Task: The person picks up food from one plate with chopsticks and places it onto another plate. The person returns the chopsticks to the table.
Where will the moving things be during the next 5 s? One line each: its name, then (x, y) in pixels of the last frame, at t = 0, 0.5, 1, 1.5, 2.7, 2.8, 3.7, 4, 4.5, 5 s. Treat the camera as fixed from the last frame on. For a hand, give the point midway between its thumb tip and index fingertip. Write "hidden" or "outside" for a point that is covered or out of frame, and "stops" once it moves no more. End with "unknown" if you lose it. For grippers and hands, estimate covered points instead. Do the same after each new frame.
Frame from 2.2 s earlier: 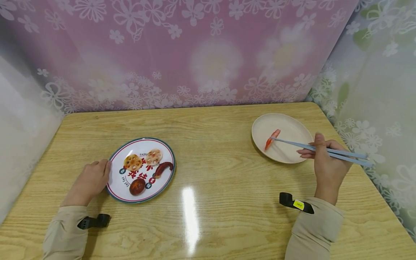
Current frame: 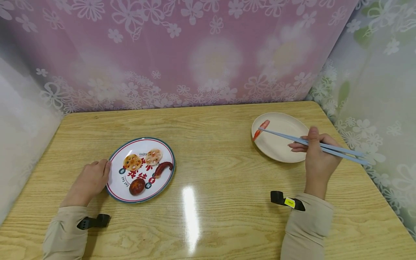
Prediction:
light blue chopsticks: (313, 144) (303, 142) (289, 139) (269, 137) (207, 150) (201, 153) (182, 166) (184, 165) (176, 170) (176, 173)
orange-pink shrimp: (261, 129) (251, 127) (240, 126) (223, 127) (166, 150) (161, 153) (147, 169) (150, 167) (148, 171) (153, 176)
right hand: (311, 133) (300, 131) (286, 127) (266, 127) (204, 143) (198, 147) (178, 161) (179, 160) (169, 170) (167, 172)

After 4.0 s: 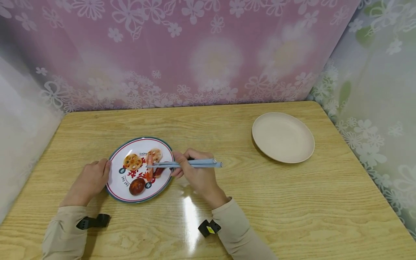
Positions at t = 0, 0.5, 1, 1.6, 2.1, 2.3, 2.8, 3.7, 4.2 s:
light blue chopsticks: (185, 165) (176, 170) (176, 173) (176, 171) (209, 163) (208, 167) (209, 172) stops
orange-pink shrimp: (150, 167) (148, 171) (153, 175) stops
right hand: (179, 160) (169, 170) (167, 172) (168, 172) (202, 157) (211, 165) (213, 172) (212, 179) (213, 178)

